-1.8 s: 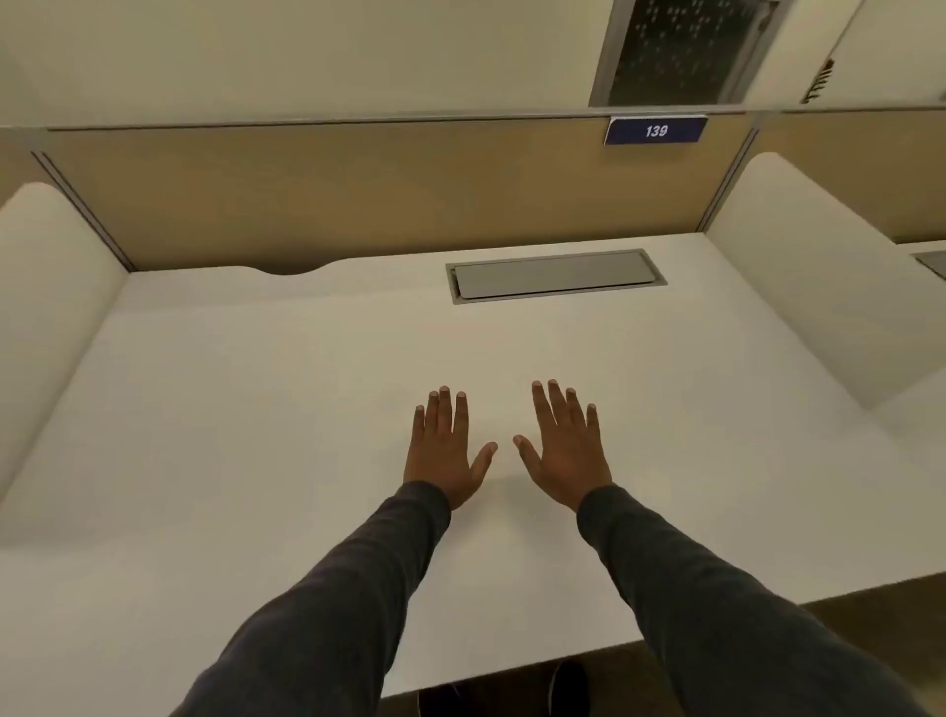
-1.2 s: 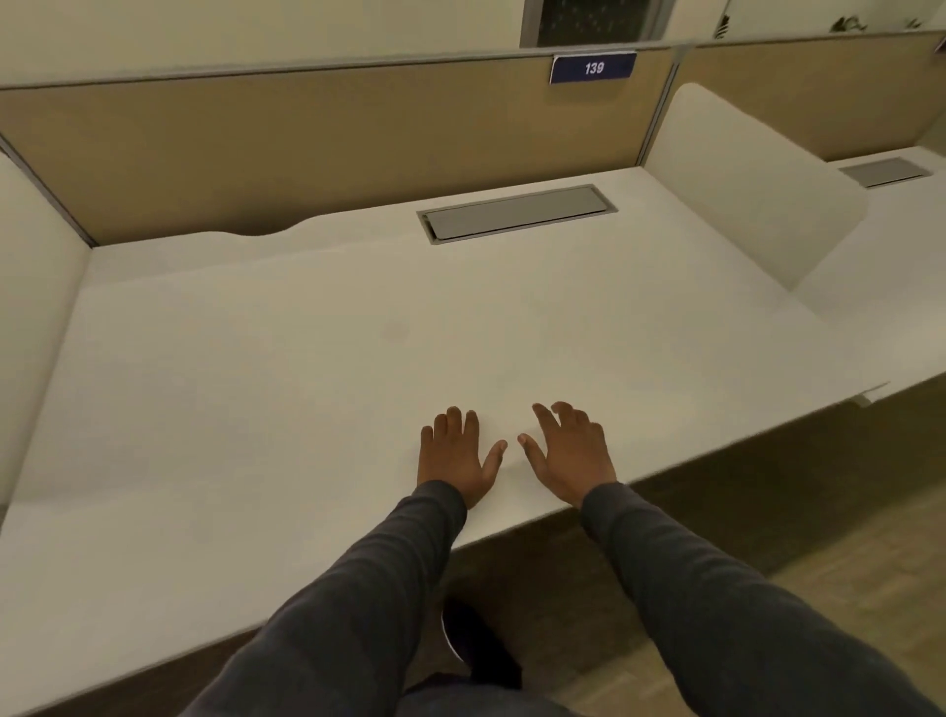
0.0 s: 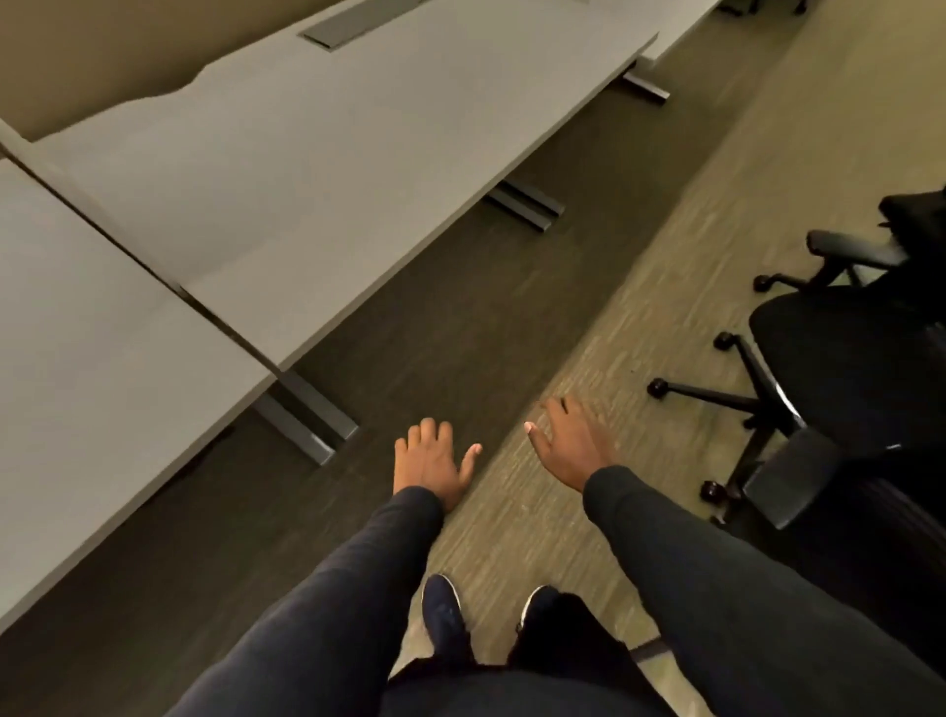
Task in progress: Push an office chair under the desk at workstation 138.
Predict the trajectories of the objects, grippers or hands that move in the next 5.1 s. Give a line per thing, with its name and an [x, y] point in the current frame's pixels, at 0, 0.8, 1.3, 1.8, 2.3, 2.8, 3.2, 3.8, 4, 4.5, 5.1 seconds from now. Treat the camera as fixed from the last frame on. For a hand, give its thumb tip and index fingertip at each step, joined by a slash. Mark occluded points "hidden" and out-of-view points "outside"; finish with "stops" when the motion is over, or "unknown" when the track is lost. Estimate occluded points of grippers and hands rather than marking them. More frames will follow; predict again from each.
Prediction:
black mesh-back office chair: [865, 562] [865, 562] [865, 562] [865, 562] [865, 562] [865, 562] [865, 562] [890, 495] [883, 500] [845, 536] [754, 602]
left hand: [476, 445]/[445, 436] outside outside outside outside outside outside outside outside outside outside
right hand: [530, 425]/[544, 408] outside outside outside outside outside outside outside outside outside outside

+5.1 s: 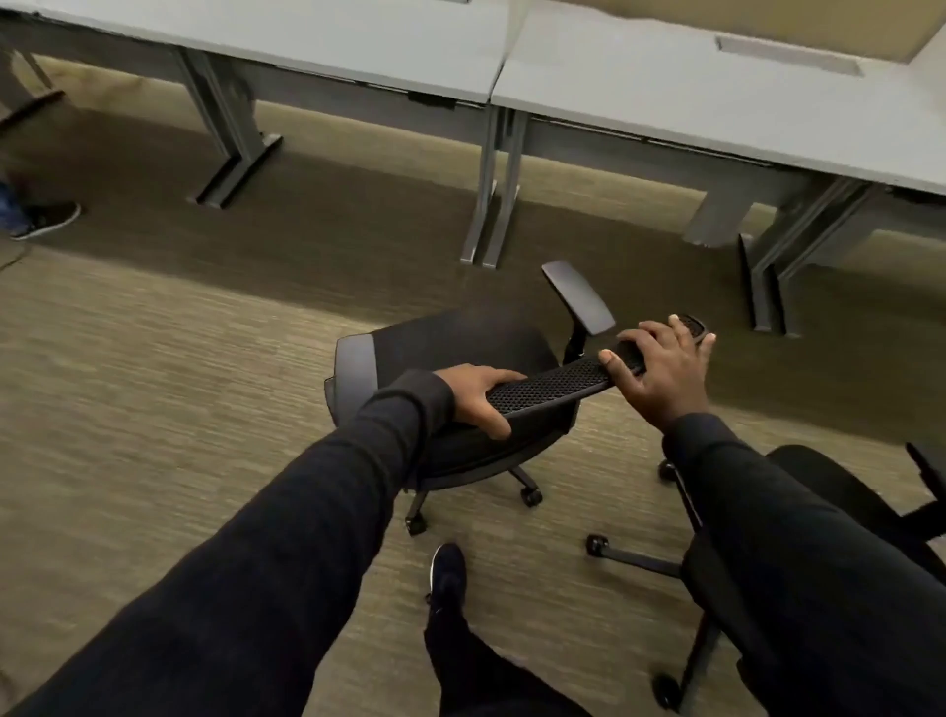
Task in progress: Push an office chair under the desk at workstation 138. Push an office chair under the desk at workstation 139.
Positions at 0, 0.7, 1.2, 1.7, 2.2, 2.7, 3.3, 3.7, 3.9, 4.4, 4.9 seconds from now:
black mesh-back office chair: [495, 399] [431, 288] [392, 243] [353, 194] [330, 171] [321, 162] [329, 160] [335, 160] [363, 192] stops
left hand: [503, 430]/[523, 379] [351, 209]/[360, 202] [272, 131]/[276, 128] [222, 72]/[231, 70] [203, 39]/[215, 40] [210, 27]/[214, 22] [225, 30]/[228, 26] [245, 41]/[255, 22] [283, 58]/[301, 27] [389, 151]/[416, 116] [529, 231]/[560, 206]
right hand: [607, 350]/[621, 343] [443, 189]/[475, 206] [319, 126]/[370, 146] [254, 66]/[304, 93] [225, 34]/[273, 61] [238, 23]/[284, 44] [249, 11]/[306, 38] [269, 30]/[310, 25] [290, 49]/[332, 43] [375, 129]/[419, 123] [520, 204]/[563, 205]

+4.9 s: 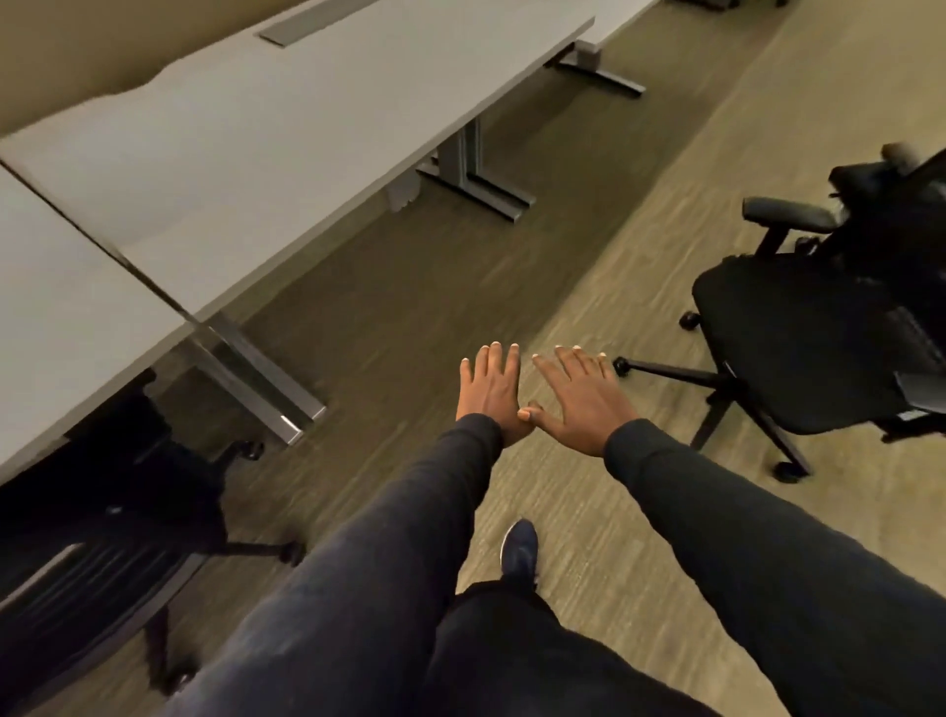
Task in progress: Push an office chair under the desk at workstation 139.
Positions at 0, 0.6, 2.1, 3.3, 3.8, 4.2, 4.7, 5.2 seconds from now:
black mesh-back office chair: [843, 325] [843, 325] [819, 286] [690, 301] [634, 284] [577, 250] [519, 226] [476, 226]
left hand: [532, 407]/[511, 348] [737, 330]/[711, 292] outside outside/[945, 216] [812, 214]/[811, 201] [711, 165]/[721, 142] [617, 112]/[590, 104] [503, 104]/[484, 92]
right hand: [522, 406]/[539, 352] [752, 310]/[767, 277] outside outside [910, 63]/[882, 98] [778, 39]/[771, 69] [658, 21]/[659, 45] [564, 24]/[573, 42]

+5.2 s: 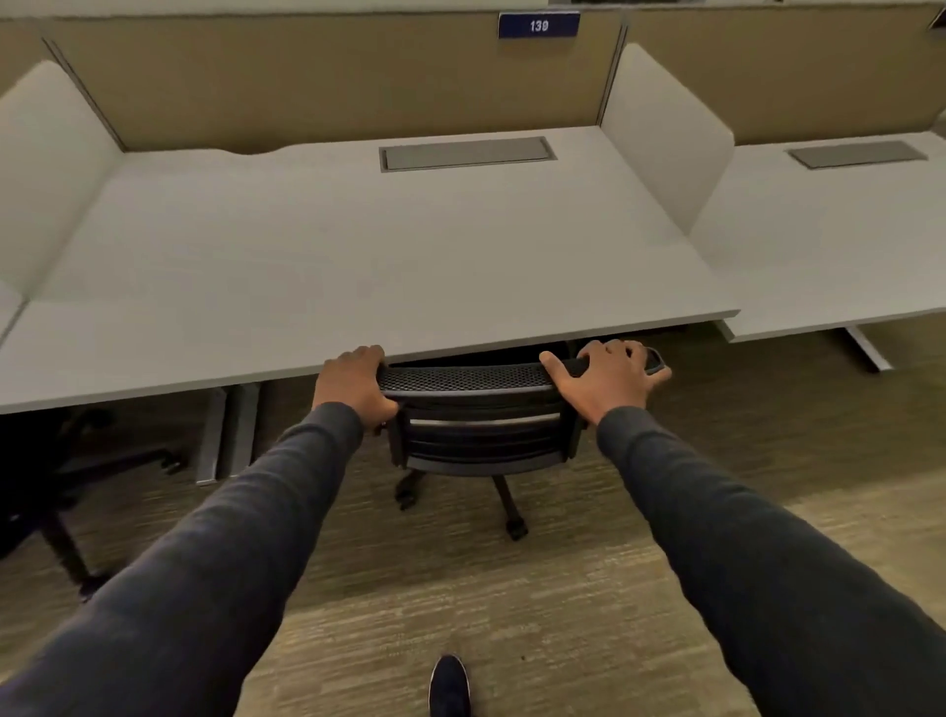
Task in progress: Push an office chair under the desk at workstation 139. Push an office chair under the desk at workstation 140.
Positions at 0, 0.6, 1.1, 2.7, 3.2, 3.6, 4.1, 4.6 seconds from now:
black mesh-back office chair: [485, 421] [476, 410] [505, 379] stops
left hand: [395, 402]/[385, 374] [386, 380]/[379, 354] [440, 394]/[438, 324] unknown
right hand: [545, 357]/[582, 369] [530, 330]/[562, 335] [529, 419]/[567, 360] unknown

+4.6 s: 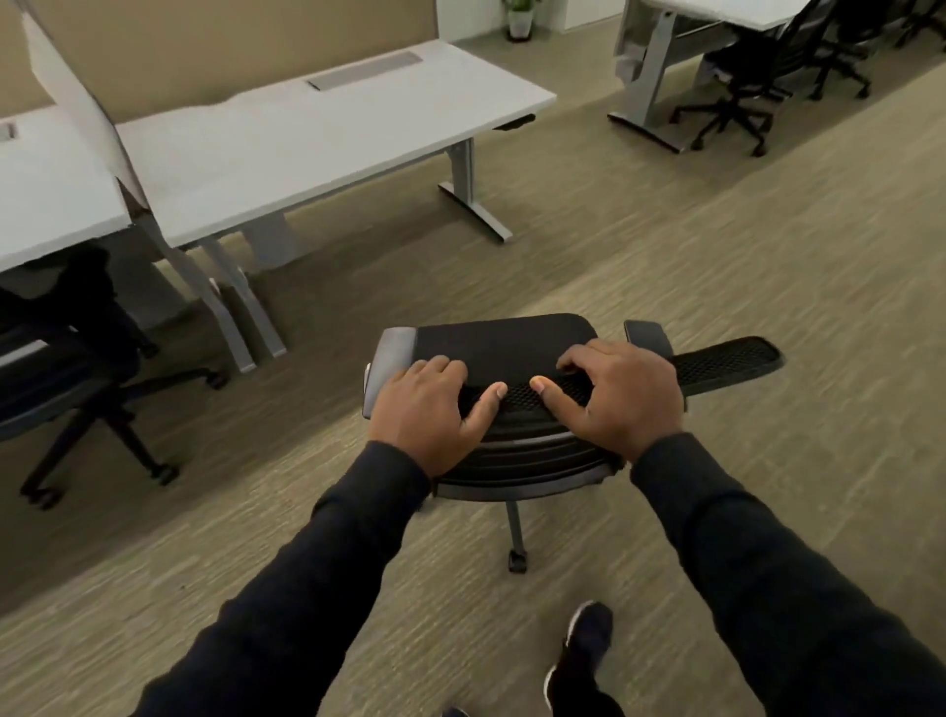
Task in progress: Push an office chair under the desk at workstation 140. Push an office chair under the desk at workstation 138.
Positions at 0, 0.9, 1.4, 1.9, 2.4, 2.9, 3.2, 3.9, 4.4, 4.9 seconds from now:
black mesh-back office chair: [510, 414] [479, 271] [451, 223] [434, 215] [434, 223] [421, 212] [421, 210] [430, 209] stops
left hand: [499, 384]/[460, 398] [456, 130]/[440, 154] [422, 76]/[408, 97] [381, 55]/[370, 82] [374, 62]/[366, 90] [371, 45]/[362, 75] [379, 45]/[368, 74] [372, 46]/[358, 63] [285, 103]/[270, 109] [155, 166]/[143, 174]
right hand: [540, 377]/[567, 368] [481, 128]/[501, 139] [441, 70]/[459, 88] [401, 57]/[426, 76] [398, 66]/[422, 83] [394, 51]/[415, 71] [397, 49]/[419, 68] [381, 53]/[390, 57] [290, 89]/[307, 88] [152, 158]/[175, 151]

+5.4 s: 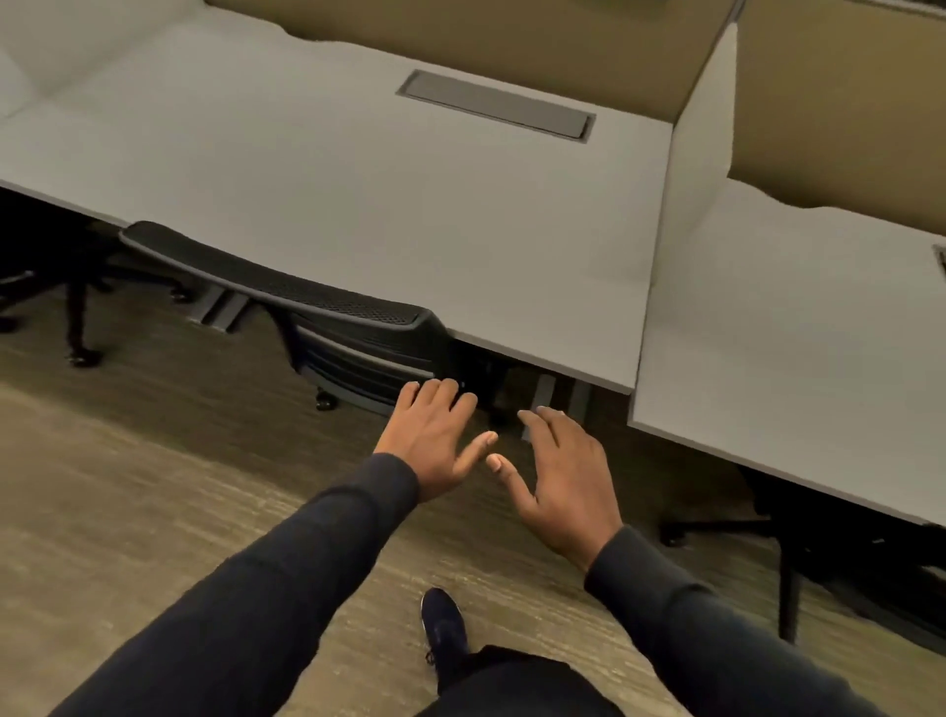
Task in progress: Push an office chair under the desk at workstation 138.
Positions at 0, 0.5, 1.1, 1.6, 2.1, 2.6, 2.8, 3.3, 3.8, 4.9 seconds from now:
black mesh-back office chair: [52, 259] [52, 259] [52, 259] [52, 259] [52, 259] outside outside outside outside outside
left hand: [490, 434]/[467, 407] [269, 370]/[274, 354] outside outside outside outside outside outside outside outside
right hand: [493, 457]/[521, 409] [240, 395]/[294, 359] outside outside outside outside outside outside outside outside

